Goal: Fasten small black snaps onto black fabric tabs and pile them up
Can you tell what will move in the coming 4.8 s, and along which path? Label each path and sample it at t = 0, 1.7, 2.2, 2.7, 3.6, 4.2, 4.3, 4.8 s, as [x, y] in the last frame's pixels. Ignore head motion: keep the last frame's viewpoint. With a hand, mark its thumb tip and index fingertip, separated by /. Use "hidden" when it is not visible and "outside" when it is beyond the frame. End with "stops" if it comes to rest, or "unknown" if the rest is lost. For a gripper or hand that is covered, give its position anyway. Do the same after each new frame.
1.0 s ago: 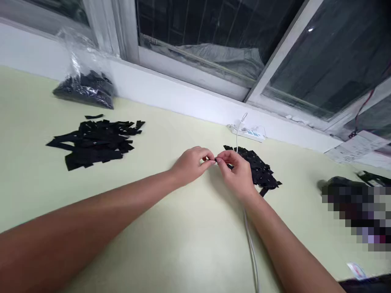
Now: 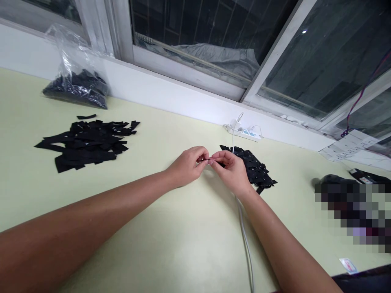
black fabric tab: hidden hidden [132, 126] [182, 143] [206, 173] [203, 172] stops
right hand: [209, 162]/[212, 159] [165, 155]/[162, 152] [139, 132]/[131, 129] [187, 147]/[183, 148] [205, 177]/[205, 178] [207, 176]/[201, 183] [206, 177]/[203, 187] [204, 177]/[203, 188]

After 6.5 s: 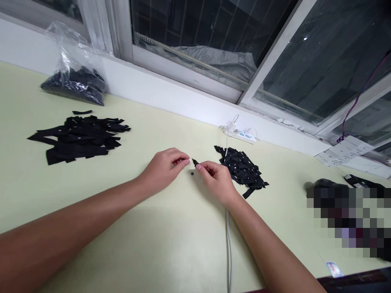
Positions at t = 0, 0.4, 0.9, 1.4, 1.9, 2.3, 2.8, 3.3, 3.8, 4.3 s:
black fabric tab: [196, 164] [203, 158] [199, 161] [193, 166] [194, 167] [194, 167] [200, 167] [195, 169] stops
left hand: [189, 161]/[191, 162] [189, 162]/[193, 162] [192, 166]/[193, 168] [193, 169]/[193, 170] [193, 169]/[194, 169] [193, 168]/[194, 171] [193, 170]/[194, 173] [193, 170]/[194, 170] [192, 169]/[194, 172] [189, 169]/[191, 171]
right hand: [198, 167]/[197, 173] [203, 162]/[203, 163] [201, 164]/[200, 165] [197, 170]/[196, 170] [197, 168]/[197, 172] [196, 170]/[195, 171] [198, 168]/[199, 169] [195, 172]/[195, 172] stops

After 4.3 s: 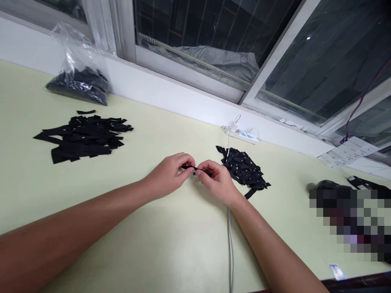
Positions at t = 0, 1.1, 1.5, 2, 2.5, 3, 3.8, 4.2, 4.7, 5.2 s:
black fabric tab: [195, 168] [196, 162] [202, 182] [197, 172] [196, 174] [195, 173] [197, 167] [202, 165] [236, 154] hidden
left hand: [191, 169]/[193, 171] [189, 163]/[192, 165] [196, 178]/[199, 183] [195, 171]/[195, 175] [192, 171]/[194, 174] [192, 172]/[192, 173] [193, 170]/[193, 172] [197, 170]/[195, 172] [196, 171]/[195, 171] [196, 172]/[197, 166]
right hand: [198, 172]/[198, 174] [205, 169]/[203, 166] [208, 164]/[210, 160] [197, 170]/[200, 167] [197, 173]/[200, 169] [196, 172]/[202, 168] [199, 168]/[199, 166] [206, 163]/[205, 163] [235, 157]/[235, 158] [248, 155]/[252, 152]

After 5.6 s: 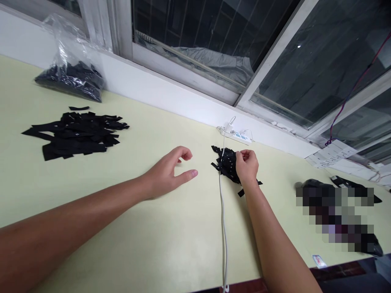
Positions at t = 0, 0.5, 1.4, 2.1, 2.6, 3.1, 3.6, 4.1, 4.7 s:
black fabric tab: hidden hidden [160, 137] [182, 153] [191, 171] stops
left hand: [195, 171]/[192, 160] [155, 134]/[142, 136] [159, 138]/[160, 137] [183, 155]/[182, 153] [193, 168]/[191, 170] [188, 168]/[194, 158] [183, 167]/[190, 170] [170, 156]/[180, 166] [168, 166]/[166, 170]
right hand: [239, 152]/[241, 154] [232, 153]/[243, 164] [225, 155]/[226, 158] [226, 166]/[226, 165] [191, 173]/[191, 171] [196, 170]/[196, 171] [194, 176]/[194, 173] [217, 166]/[207, 167] [217, 168]/[210, 168]

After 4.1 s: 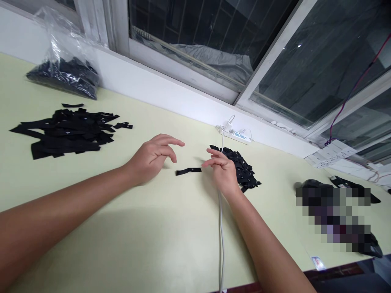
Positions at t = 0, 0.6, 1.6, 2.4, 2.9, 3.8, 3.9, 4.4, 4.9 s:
left hand: [166, 155]/[176, 166] [164, 166]/[161, 170] [165, 170]/[161, 174] [184, 157]/[158, 160] [187, 176]/[187, 176] [187, 169]/[189, 172] [187, 169]/[189, 172] [191, 168]/[189, 170] [190, 168]/[187, 170]
right hand: [215, 166]/[204, 167] [215, 168]/[207, 168] [228, 165]/[233, 164] [210, 154]/[228, 168] [192, 176]/[189, 173] [193, 171]/[190, 170] [194, 170]/[190, 169] [194, 168]/[187, 169] [192, 169]/[187, 166]

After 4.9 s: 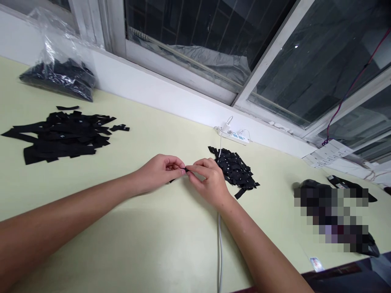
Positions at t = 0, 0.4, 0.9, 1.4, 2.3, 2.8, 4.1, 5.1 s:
left hand: [188, 171]/[185, 173] [188, 172]/[185, 174] [186, 170]/[185, 175] [185, 176]/[184, 181] [182, 178]/[183, 184] [180, 176]/[182, 183] [182, 175]/[182, 181] [178, 163]/[179, 168]
right hand: [190, 172]/[184, 169] [189, 173]/[183, 170] [188, 174]/[182, 172] [187, 179]/[182, 177] [187, 178]/[183, 176] [186, 178]/[181, 174] [186, 178]/[182, 175] [193, 178]/[187, 179]

